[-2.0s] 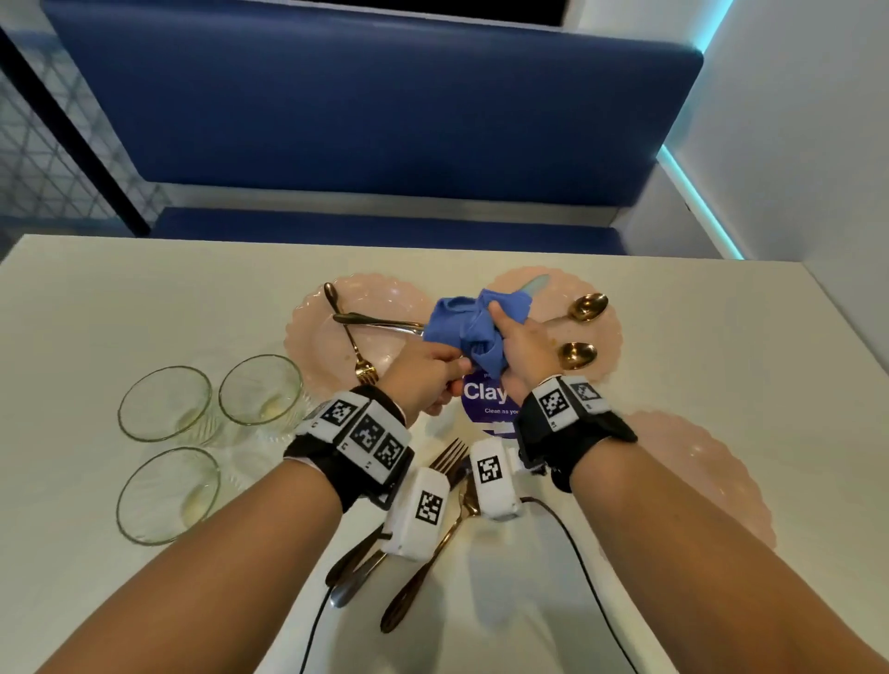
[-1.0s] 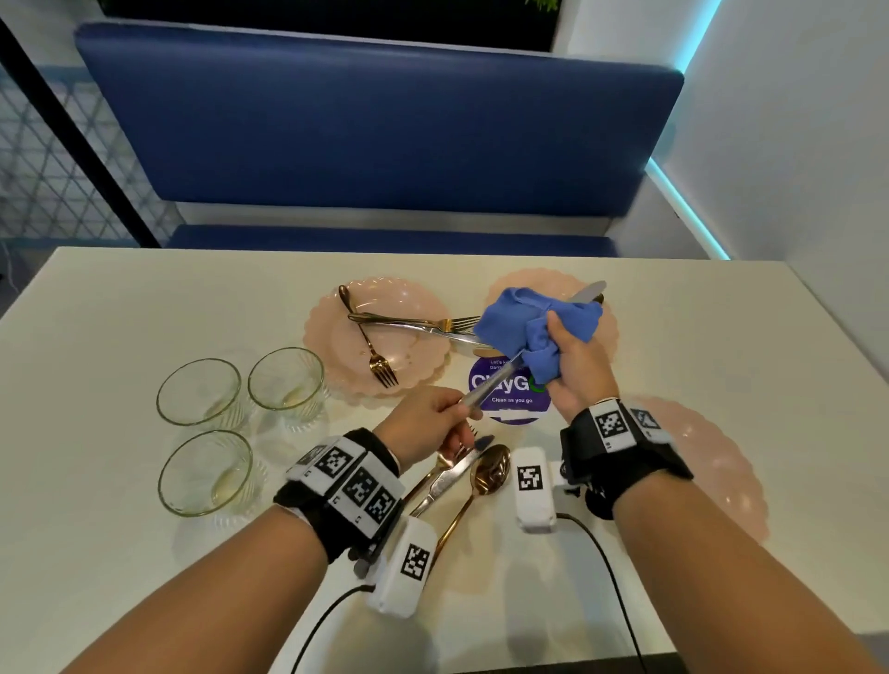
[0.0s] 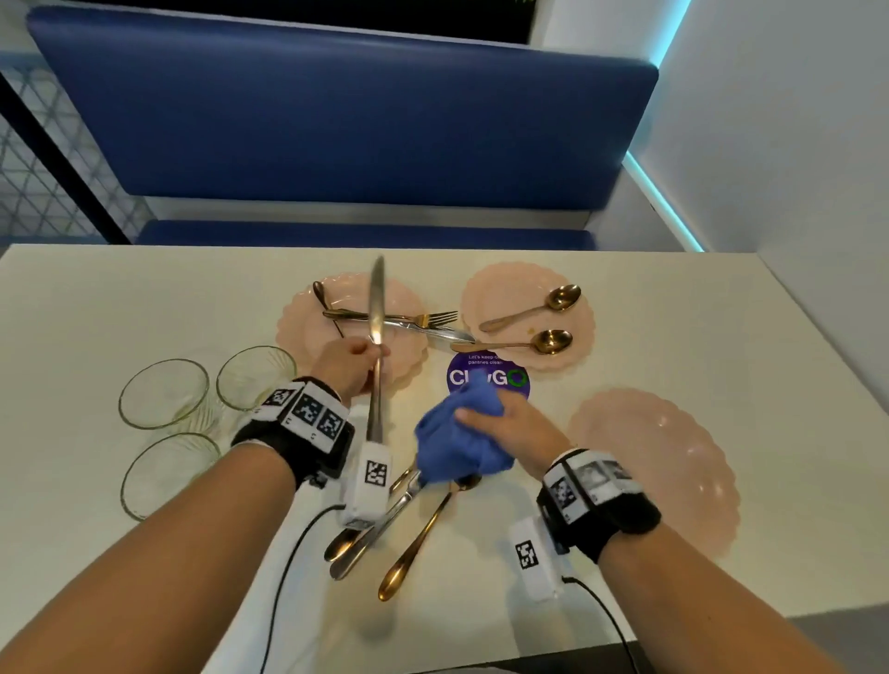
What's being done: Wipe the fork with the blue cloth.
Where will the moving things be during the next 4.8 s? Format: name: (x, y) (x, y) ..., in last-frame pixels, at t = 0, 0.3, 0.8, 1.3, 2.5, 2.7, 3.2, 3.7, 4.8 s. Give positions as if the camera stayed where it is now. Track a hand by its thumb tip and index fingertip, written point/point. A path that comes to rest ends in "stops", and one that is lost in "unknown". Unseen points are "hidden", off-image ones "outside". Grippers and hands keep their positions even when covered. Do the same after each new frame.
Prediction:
blue cloth: (458, 435) (533, 357) (599, 342) (622, 369) (511, 294) (513, 285) (442, 352) (413, 421) (524, 306)
table knife: (376, 350) (405, 435) (396, 455) stops
gold spoon: (515, 343) (515, 343) (515, 343) (530, 338) (497, 327) (480, 333) (460, 323) (385, 357) (360, 455)
left hand: (377, 348)/(391, 354) (403, 442)/(398, 447) (442, 372)/(433, 375) (481, 346)/(481, 345) (461, 348)/(474, 368) (446, 366)/(455, 393) (438, 392)/(442, 368) (387, 343)/(403, 350) (380, 321)/(373, 319)
right hand: (455, 409)/(455, 409) (549, 322)/(529, 325) (621, 316)/(591, 320) (654, 348)/(619, 348) (515, 285)/(523, 278) (523, 263)/(530, 262) (450, 334)/(445, 323) (398, 415)/(398, 400) (555, 282)/(520, 279)

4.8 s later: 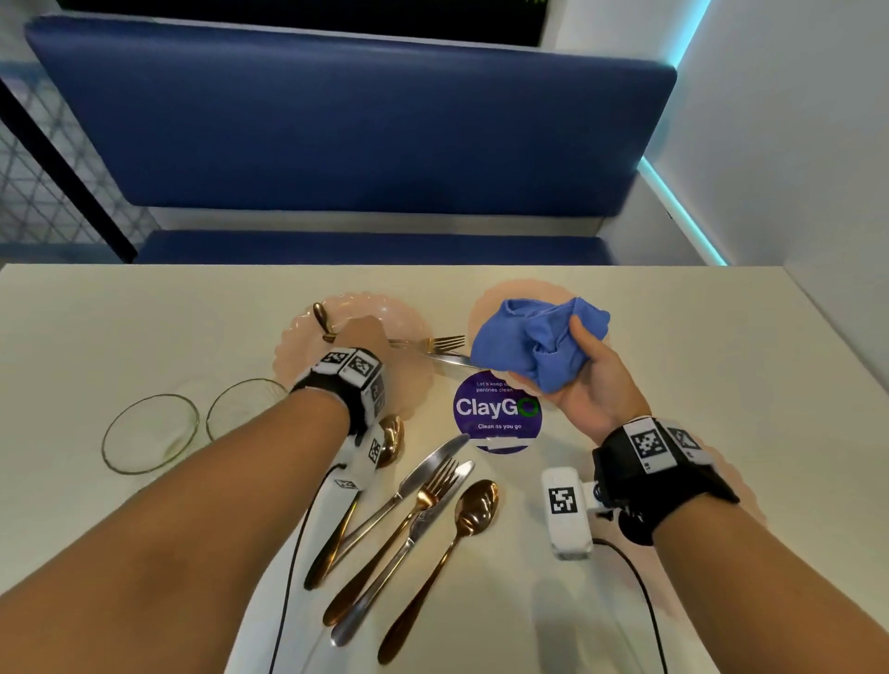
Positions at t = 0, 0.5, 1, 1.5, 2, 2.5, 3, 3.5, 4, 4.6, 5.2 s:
blue cloth: (538, 339) (536, 345) (488, 325) (538, 330) (506, 368) (445, 421) (455, 498) (532, 399) (530, 379) (518, 381) (517, 344)
gold fork: (400, 343) (408, 335) (484, 332) (455, 392) (493, 401) (450, 365) (399, 414) (413, 510) (416, 535) stops
table knife: (414, 353) (414, 353) (414, 353) (414, 353) (414, 353) (414, 353) (414, 353) (414, 353) (417, 354) (427, 342) (508, 356)
left hand: (383, 348)/(376, 345) (398, 356)/(394, 352) (474, 358)/(477, 364) (446, 398)/(448, 407) (464, 448)/(466, 462) (405, 410)/(415, 396) (391, 399)/(407, 404) (423, 518)/(420, 517) (391, 349)/(391, 349) (403, 351)/(406, 350) (495, 363)/(496, 373)
right hand: (573, 315)/(533, 309) (563, 324)/(539, 316) (499, 310)/(483, 319) (553, 303)/(557, 310) (512, 340)/(503, 345) (437, 411)/(436, 383) (438, 502)/(441, 487) (547, 369)/(535, 347) (539, 350)/(526, 336) (530, 347)/(510, 348) (524, 320)/(504, 338)

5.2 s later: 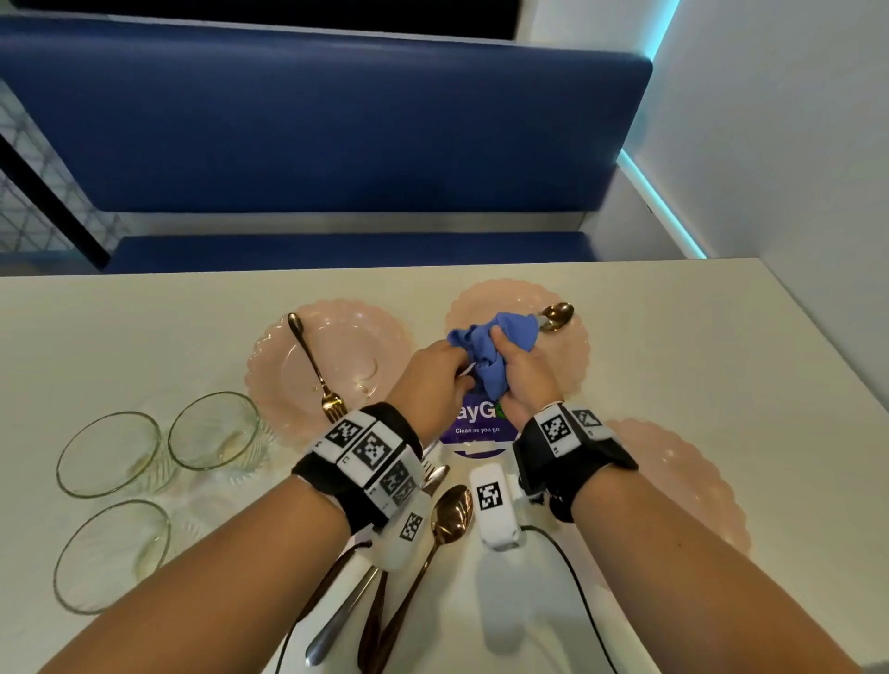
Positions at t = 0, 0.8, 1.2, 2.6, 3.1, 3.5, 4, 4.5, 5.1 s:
blue cloth: (490, 347) (505, 344) (419, 408) (471, 391) (476, 379) (433, 376) (440, 408) (475, 447) (560, 353)
table knife: (479, 361) (486, 393) (463, 375) (378, 556) stops
gold fork: (315, 370) (315, 370) (315, 370) (317, 371) (320, 361) (410, 316) (424, 329) (426, 359) (473, 372)
left hand: (465, 369)/(466, 380) (450, 449)/(448, 450) (402, 456)/(411, 469) (350, 376)/(342, 382) (332, 378)/(317, 371) (416, 327)/(410, 331) (430, 339)/(424, 349) (417, 323)/(420, 330) (431, 373)/(438, 399)
right hand: (495, 324)/(478, 341) (522, 326)/(512, 331) (429, 393)/(423, 375) (482, 355)/(459, 352) (484, 350)/(462, 348) (424, 353)/(409, 351) (433, 385)/(426, 382) (462, 411)/(456, 398) (573, 323)/(571, 312)

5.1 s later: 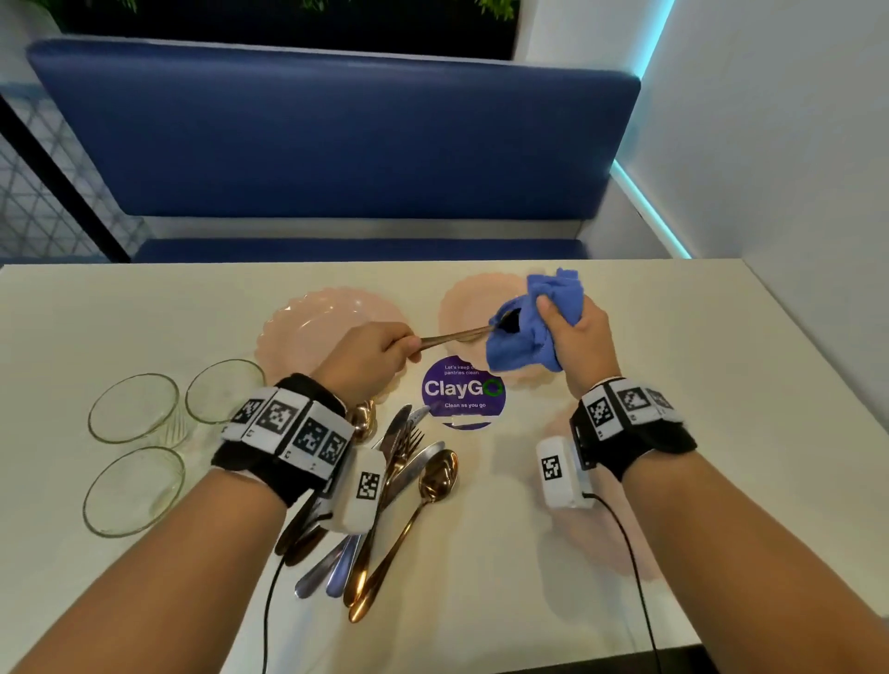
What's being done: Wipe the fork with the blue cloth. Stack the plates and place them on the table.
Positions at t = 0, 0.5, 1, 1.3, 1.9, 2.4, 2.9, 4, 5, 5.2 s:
blue cloth: (535, 322) (489, 341) (426, 404) (392, 436) (478, 390) (468, 367) (472, 353) (459, 391) (562, 350) (621, 379)
gold fork: (456, 336) (498, 349) (422, 358) (376, 393) (352, 419) (372, 474) (371, 482) hidden hidden hidden
pink scalloped plate: (333, 345) (333, 345) (333, 345) (333, 345) (333, 345) (333, 345) (336, 343) (487, 330) (594, 366) (592, 369)
left hand: (417, 332)/(422, 356) (456, 375)/(461, 402) (419, 346)/(440, 354) (376, 376)/(392, 381) (347, 394)/(362, 409) (372, 441)/(367, 432) (314, 383)/(313, 382) (406, 309)/(466, 329) (533, 299)/(544, 322) (526, 299)/(527, 326)
right hand: (545, 294)/(544, 286) (512, 324)/(486, 327) (414, 374)/(406, 368) (374, 424)/(381, 423) (479, 350)/(464, 346) (490, 328)/(468, 327) (499, 322)/(474, 315) (457, 401)/(438, 366) (554, 355)/(554, 310) (618, 382)/(609, 366)

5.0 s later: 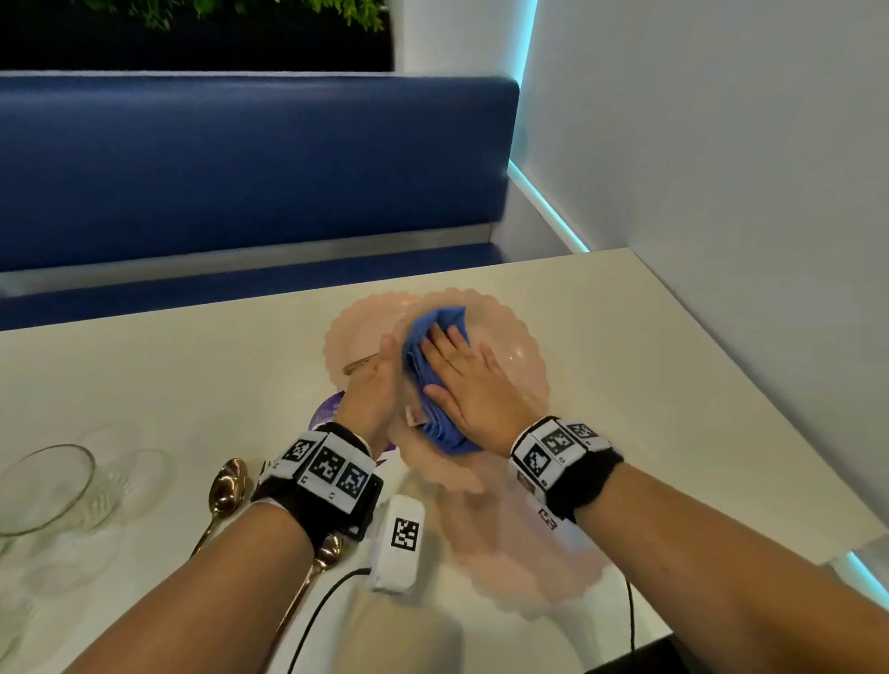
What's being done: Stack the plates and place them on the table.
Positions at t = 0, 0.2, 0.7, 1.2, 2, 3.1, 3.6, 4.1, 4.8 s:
blue cloth: (436, 375) (506, 393) (530, 386) (553, 378) (476, 342) (372, 324) (274, 411) (237, 527) (439, 380)
gold spoon: (393, 347) (393, 347) (393, 347) (411, 335) (421, 327) (291, 403) (286, 394) (211, 455) (242, 543)
pink scalloped plate: (465, 389) (465, 392) (506, 471) (527, 512) stops
left hand: (390, 328)/(417, 347) (385, 328)/(402, 353) (440, 388)/(449, 406) (398, 361)/(388, 361) (397, 358)/(405, 368) (275, 434)/(276, 455) (279, 464)/(287, 444) (223, 423)/(239, 430) (271, 513)/(264, 506)
right hand: (428, 382)/(424, 333) (500, 399)/(497, 380) unknown

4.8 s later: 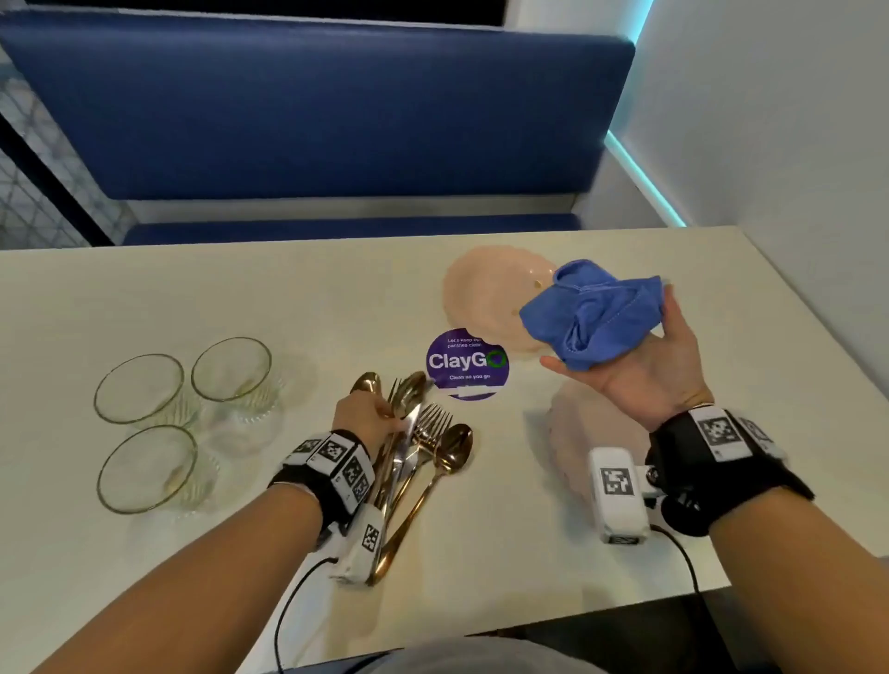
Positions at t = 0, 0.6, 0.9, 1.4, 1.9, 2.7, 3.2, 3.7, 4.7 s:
blue cloth: (592, 313) (646, 290) (637, 281) (551, 297) (518, 270) (567, 243) (750, 253) (689, 365) hidden
pink scalloped plate: (506, 297) (510, 298) (507, 289) (503, 276) (537, 253) (576, 313) (605, 395) (607, 439) (607, 439)
left hand: (404, 419)/(394, 415) (475, 315)/(473, 319) (463, 292)/(469, 300) (433, 247)/(447, 261) (475, 200)/(495, 232) (510, 229)/(536, 264) (553, 310)/(556, 329) (594, 367)/(569, 342) unknown
right hand: (653, 283)/(582, 284) (668, 252)/(629, 264) (634, 256)/(625, 260) (564, 319)/(539, 308) (512, 299)/(505, 258) (560, 273)/(560, 224) (773, 242)/(771, 218) (675, 338)/(683, 314) unknown

